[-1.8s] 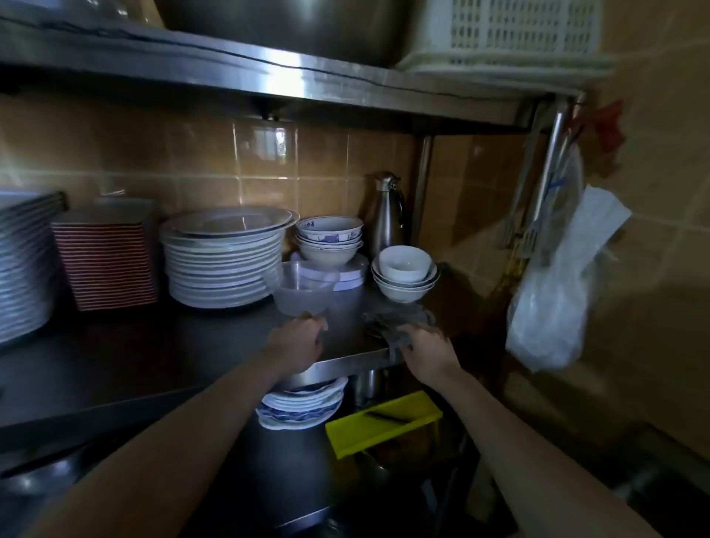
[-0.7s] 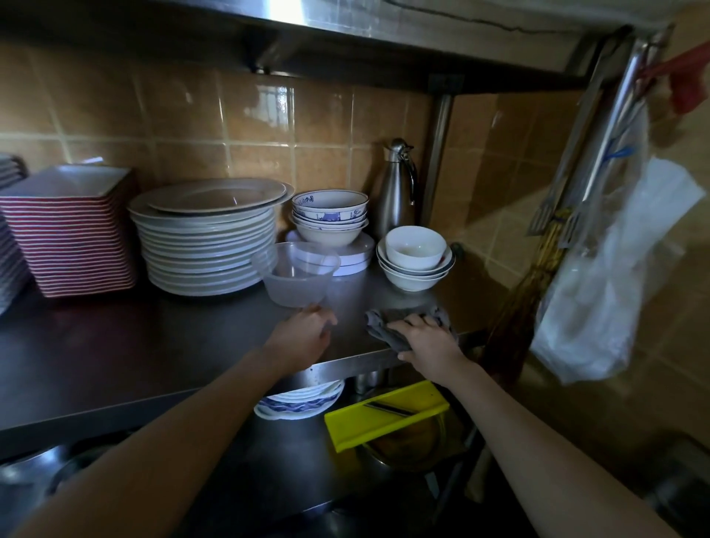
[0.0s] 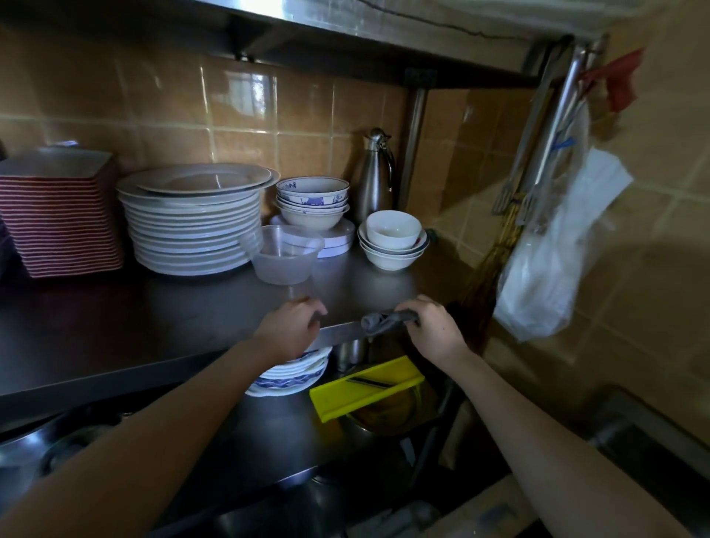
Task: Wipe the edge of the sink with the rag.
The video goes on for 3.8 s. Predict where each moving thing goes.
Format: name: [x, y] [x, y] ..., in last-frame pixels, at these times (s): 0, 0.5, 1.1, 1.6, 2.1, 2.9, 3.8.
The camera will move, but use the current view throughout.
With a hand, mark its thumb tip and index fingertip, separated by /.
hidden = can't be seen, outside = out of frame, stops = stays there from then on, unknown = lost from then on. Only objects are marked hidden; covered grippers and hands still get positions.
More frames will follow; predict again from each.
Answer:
grey rag: [388, 321] [444, 424] [487, 509] outside outside outside outside
left hand: [315, 317]/[324, 310] [349, 398]/[358, 388] [382, 508]/[390, 490] outside/[394, 537] outside outside/[399, 533] outside
right hand: [414, 320]/[395, 314] [459, 415]/[444, 408] [504, 513]/[485, 494] [478, 533]/[466, 515] outside/[452, 529] outside/[470, 521] outside

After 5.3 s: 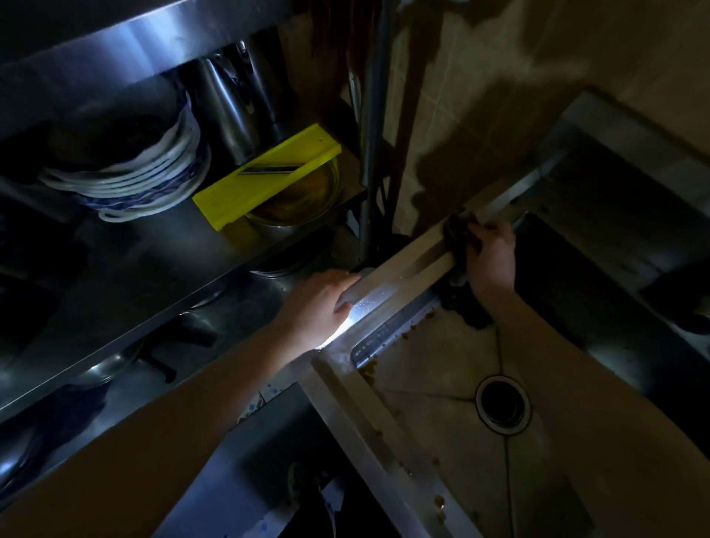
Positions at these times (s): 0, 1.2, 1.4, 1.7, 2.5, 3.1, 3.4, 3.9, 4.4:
grey rag: [458, 236] [471, 224] [501, 201] [524, 191] [522, 184] [544, 189] [586, 222] [510, 181] [535, 176]
left hand: [351, 299]/[357, 270] [432, 248]/[441, 235] [437, 246]/[448, 228] [439, 239]/[451, 226] [457, 220]/[463, 211] [464, 217]/[469, 212] [476, 219]/[487, 210] [464, 208]/[474, 197] [467, 212]/[474, 205]
right hand: [474, 241]/[471, 223] [487, 252]/[474, 222] [510, 226]/[501, 194] [530, 197]/[528, 182] [526, 197]/[520, 182] [545, 207]/[550, 190] [587, 239]/[591, 223] [516, 187]/[508, 173] [531, 192]/[527, 176]

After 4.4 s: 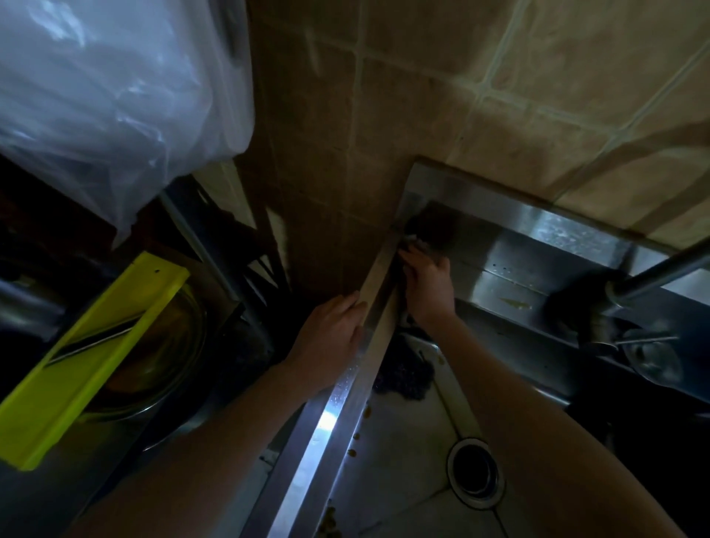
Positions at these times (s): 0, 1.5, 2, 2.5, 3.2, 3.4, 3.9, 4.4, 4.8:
grey rag: [407, 247] [500, 286] [508, 283] [531, 299] [490, 283] [522, 294] [401, 278] [367, 357] [332, 433]
left hand: [359, 322]/[362, 306] [423, 331]/[429, 306] [402, 327]/[413, 303] [396, 325]/[403, 309] [389, 320]/[398, 297] [376, 326]/[386, 301] [354, 334]/[358, 320] [310, 407]/[317, 376] [279, 495]/[285, 456]
right hand: [410, 265]/[399, 248] [497, 315]/[500, 290] [502, 313]/[507, 290] [515, 338]/[531, 304] [480, 319]/[489, 280] [509, 331]/[518, 296] [414, 291]/[397, 271] [385, 381]/[359, 356] [356, 467]/[321, 432]

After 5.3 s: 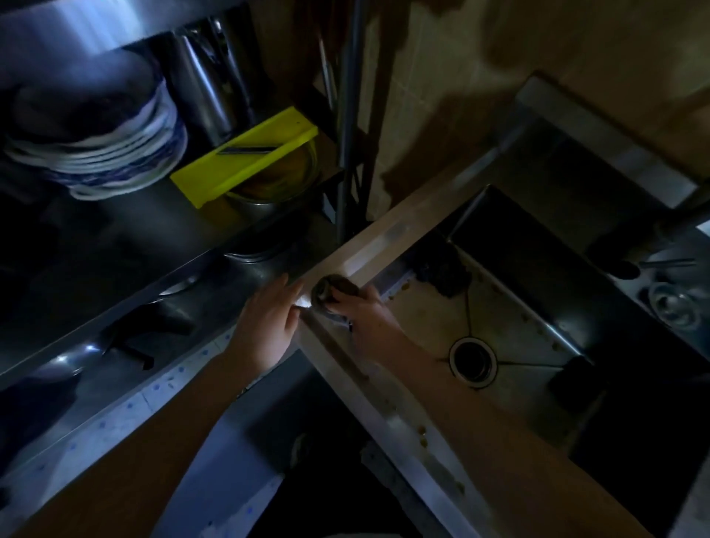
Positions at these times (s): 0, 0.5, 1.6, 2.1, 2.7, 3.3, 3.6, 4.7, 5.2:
grey rag: [332, 295] [361, 357] [426, 452] [412, 445] [431, 469] [445, 476] [499, 535] outside outside
left hand: [294, 308]/[299, 281] [271, 340]/[274, 306] [324, 385]/[327, 354] [346, 408]/[347, 380] [366, 423]/[366, 397] [390, 441]/[386, 415] [406, 452]/[405, 417] [499, 537]/[491, 486] outside/[498, 502]
right hand: [339, 322]/[338, 306] [376, 373]/[355, 375] [451, 447]/[415, 460] [425, 445]/[406, 448] [440, 473]/[426, 449] [461, 483]/[440, 463] outside/[487, 529] outside outside

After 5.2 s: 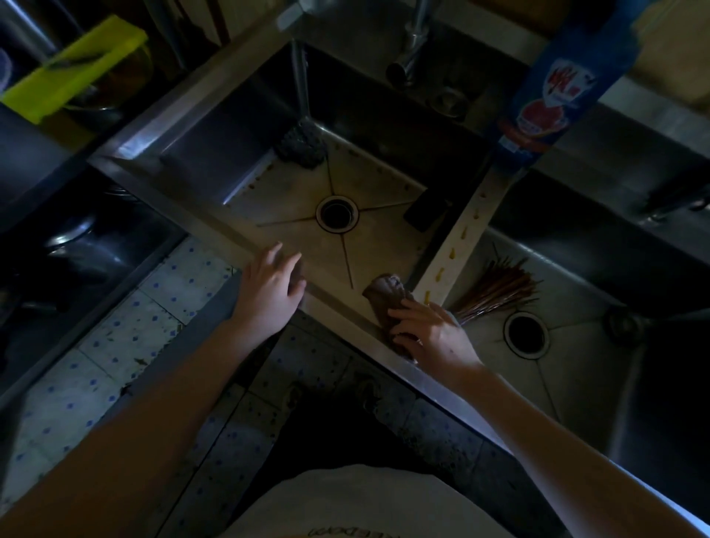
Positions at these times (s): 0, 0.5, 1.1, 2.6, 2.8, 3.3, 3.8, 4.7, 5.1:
grey rag: [387, 300] [422, 256] [423, 256] [476, 179] [474, 181] [456, 207] [472, 184] [466, 188] [448, 209]
left hand: [303, 279]/[296, 253] [314, 281]/[308, 257] [341, 274]/[338, 252] [335, 239]/[332, 228] [337, 248]/[334, 237] [383, 261]/[374, 244] [419, 290]/[415, 255] [430, 260]/[432, 238] [387, 240]/[386, 220]
right hand: [401, 337]/[393, 331] [451, 280]/[431, 264] [433, 282]/[425, 262] [470, 181]/[487, 166] [471, 186]/[479, 174] [459, 222]/[470, 211] [487, 187]/[488, 162] [478, 196]/[475, 174] [458, 215]/[453, 192]

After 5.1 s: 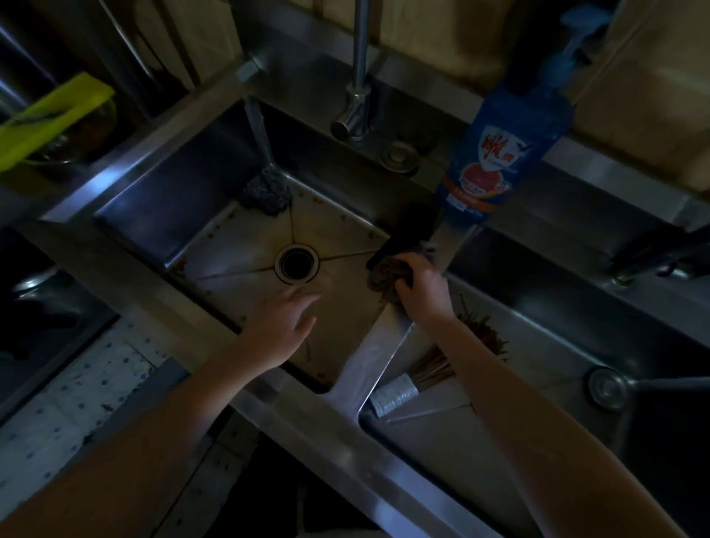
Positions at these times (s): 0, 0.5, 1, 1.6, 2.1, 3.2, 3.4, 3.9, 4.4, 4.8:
grey rag: [390, 274] [343, 246] [267, 223] [211, 224] [228, 161] [216, 163] [251, 126] [151, 220] [225, 154] [150, 248]
left hand: [316, 313]/[320, 288] [234, 279]/[242, 257] [137, 220]/[149, 200] [92, 198]/[104, 173] [141, 154]/[147, 125] [156, 152]/[160, 119] [154, 149]/[160, 118] [157, 153]/[163, 124] stops
right hand: [400, 280]/[396, 255] [353, 245]/[353, 223] [278, 228]/[284, 209] [219, 221]/[230, 213] [235, 163]/[245, 157] [215, 165]/[226, 154] [241, 129]/[258, 128] [139, 225]/[150, 218] [218, 154]/[233, 152] [152, 250]/[156, 244]

